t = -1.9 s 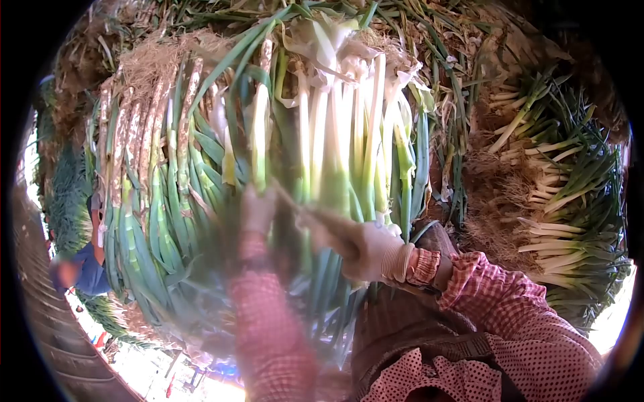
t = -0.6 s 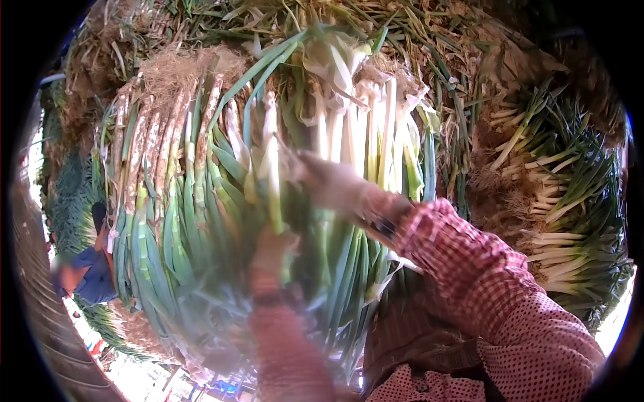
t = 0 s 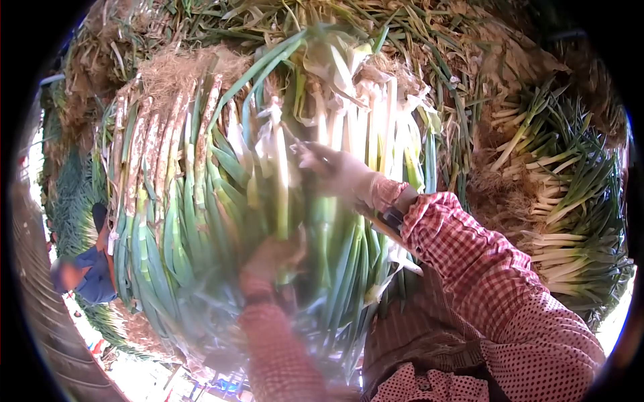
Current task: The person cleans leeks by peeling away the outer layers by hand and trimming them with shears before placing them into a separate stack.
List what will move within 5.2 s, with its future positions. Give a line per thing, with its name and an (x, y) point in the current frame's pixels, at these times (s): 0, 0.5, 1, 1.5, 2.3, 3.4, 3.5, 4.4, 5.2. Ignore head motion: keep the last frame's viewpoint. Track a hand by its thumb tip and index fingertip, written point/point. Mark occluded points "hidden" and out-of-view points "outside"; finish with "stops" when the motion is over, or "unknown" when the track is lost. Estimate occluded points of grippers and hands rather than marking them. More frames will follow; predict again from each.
shears: (302, 149) (338, 133) (357, 147) (284, 201) (300, 247) (317, 254) (314, 273) (284, 181) (320, 136)
single leek: (283, 191) (301, 172) (314, 179) (295, 190) stops
single leek: (200, 166) (200, 166) (200, 166) (198, 179) (249, 183) (262, 201) (264, 200) (258, 210) (267, 161)
left hand: (291, 243)/(295, 238) (333, 215)/(305, 204) (333, 235)/(324, 212) (203, 196)/(199, 198) (262, 207)/(244, 211) (272, 242)/(272, 238) (274, 242)/(275, 237) (269, 258)/(274, 256) (288, 206)/(291, 204)
right hand: (315, 185)/(311, 141) (341, 170)/(341, 130) (359, 180)/(358, 138) (308, 228)/(283, 182) (339, 289)/(314, 232) (349, 292)/(325, 245) (348, 302)/(323, 252) (295, 202)/(283, 171) (336, 188)/(325, 137)

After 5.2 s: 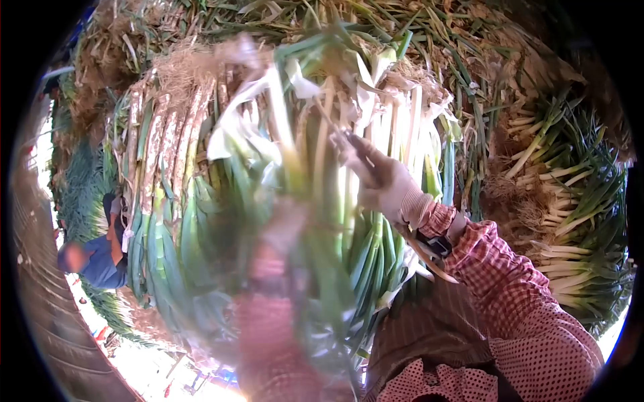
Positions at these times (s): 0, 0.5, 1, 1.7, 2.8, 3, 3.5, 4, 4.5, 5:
shears: (347, 146) (264, 147) (294, 204) (326, 277) (340, 253) (315, 210) (305, 168) (314, 213) (339, 259) (380, 231)
single leek: (291, 166) (334, 184) stops
single leek: hidden (235, 158) (270, 208) (271, 220) (288, 218) (287, 217) (285, 211) (287, 216) (269, 216) (139, 74)
left hand: (310, 210)/(312, 208) (251, 170)/(238, 173) (291, 249)/(287, 238) (303, 259)/(279, 253) (303, 249)/(284, 243) (301, 250)/(282, 238) (302, 249)/(286, 237) (295, 254)/(286, 243) (271, 245)/(258, 233) (150, 115)/(121, 90)
right hand: (362, 199)/(352, 146) (291, 184)/(274, 154) (326, 251)/(310, 207) (364, 311)/(333, 265) (359, 298)/(338, 245) (347, 285)/(332, 230) (317, 210)/(317, 163) (325, 233)/(315, 195) (384, 296)/(343, 244) (406, 267)/(383, 211)

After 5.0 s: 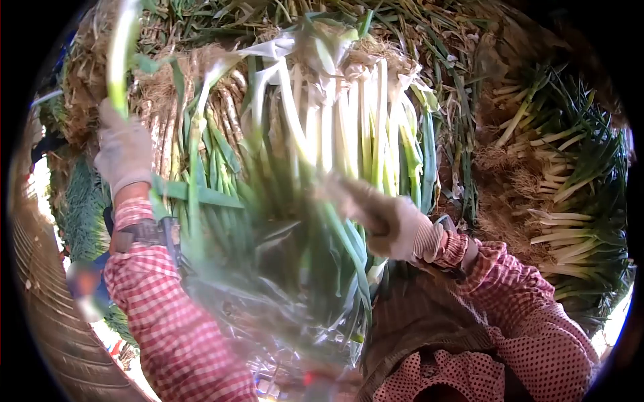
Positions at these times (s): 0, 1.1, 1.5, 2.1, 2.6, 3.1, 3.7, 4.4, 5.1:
shears: (347, 199) (346, 151) (350, 152) (343, 155) (342, 142) (396, 119) (417, 129) (383, 133) (452, 120)
single leek: (118, 85) (294, 160) (298, 161) (287, 164) (294, 166) hidden hidden hidden hidden
bunch of peeled leeks: (344, 169) (344, 169) (344, 169) (344, 169) (339, 189) (352, 175) (371, 161) (373, 151) (370, 161)
left hand: (129, 119)/(104, 101) (309, 201)/(307, 187) (315, 190)/(306, 188) (297, 193)/(300, 195) (310, 190)/(304, 196) (324, 191)/(311, 189) (323, 189)/(303, 186) (332, 153)/(302, 153) (330, 159)/(318, 156)
right hand: (377, 234)/(349, 179) (359, 181)/(355, 139) (360, 183)/(357, 145) (351, 193)/(350, 144) (349, 180)/(352, 141) (395, 156)/(397, 113) (410, 162)/(420, 123) (399, 161)/(386, 118) (447, 156)/(453, 123)

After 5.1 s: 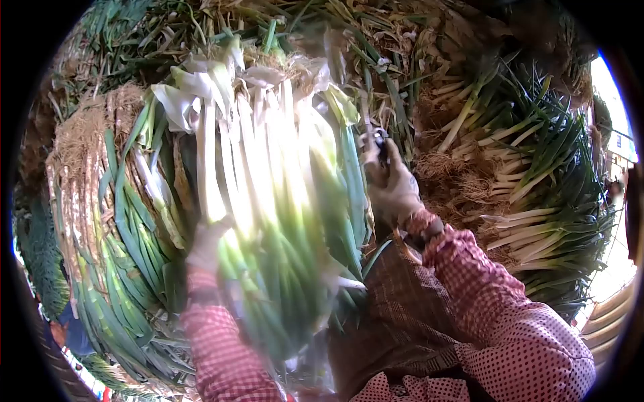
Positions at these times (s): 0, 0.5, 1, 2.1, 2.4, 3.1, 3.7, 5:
bunch of peeled leeks: (270, 216) (245, 222) (206, 235) (190, 253) (148, 260) (254, 300) (406, 311) (414, 275)
left hand: (230, 215)/(225, 206) (213, 197)/(228, 197) (193, 213)/(168, 209) (136, 271)/(158, 243) (132, 276)/(158, 244) (267, 316)/(297, 278) (393, 341)/(396, 315) (408, 324)/(412, 298)
right hand: (373, 185)/(378, 143) (277, 160)/(292, 141) (226, 183)/(256, 185) (237, 193)/(212, 207) (250, 188)/(207, 200) (328, 287)/(296, 252) (428, 258)/(414, 238) (457, 141)/(456, 138)

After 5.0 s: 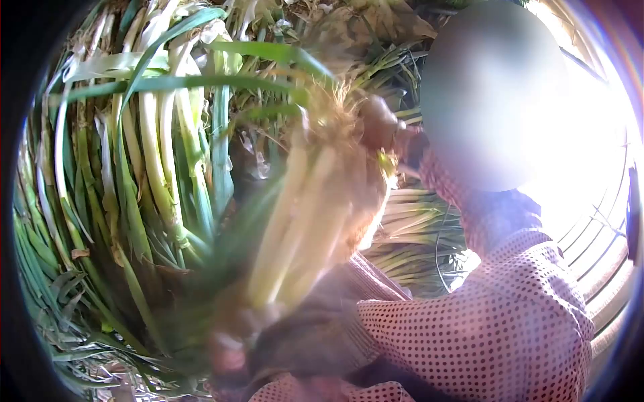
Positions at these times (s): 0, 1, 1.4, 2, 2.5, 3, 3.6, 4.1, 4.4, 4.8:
bunch of peeled leeks: (287, 256) (271, 257) (279, 264) (280, 269) (279, 261) (266, 262) (263, 261) (273, 292) (254, 340) (271, 354)
left hand: (288, 310)/(286, 279) (251, 283)/(248, 269) (260, 293)/(250, 273) (270, 299)/(256, 269) (267, 291)/(250, 269) (259, 292)/(243, 264) (257, 293)/(244, 270) (286, 305)/(262, 274) (244, 344)/(222, 328) (142, 388)/(141, 383)
right hand: (342, 114)/(341, 110) (337, 195)/(345, 162) (362, 135)/(368, 123) (323, 202)/(331, 193) (337, 158)/(344, 146) (328, 86)/(332, 81) (304, 112)/(311, 116) (268, 244)/(253, 229) (285, 338)/(256, 327) (303, 372)/(255, 333)

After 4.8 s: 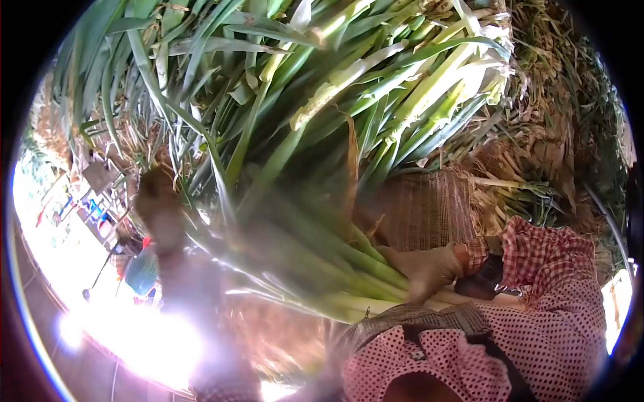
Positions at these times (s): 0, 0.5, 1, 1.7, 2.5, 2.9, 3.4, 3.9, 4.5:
bunch of peeled leeks: (367, 281) (378, 279) (375, 278) (364, 275) (453, 208) (481, 172) (479, 147) (427, 173) (548, 311)
left hand: (170, 173)/(172, 171) (201, 51)/(187, 42) (133, 103)/(142, 101) (186, 218)/(187, 214) (417, 178)/(421, 173) (334, 140)/(343, 139) unknown
right hand: (392, 317)/(362, 255) (399, 304)/(375, 253) (403, 304)/(372, 251) (401, 315)/(352, 254) (525, 291)/(457, 236) (516, 235)/(473, 208) (504, 240)/(466, 206) (434, 226)/(426, 187) (529, 329)/(542, 312)

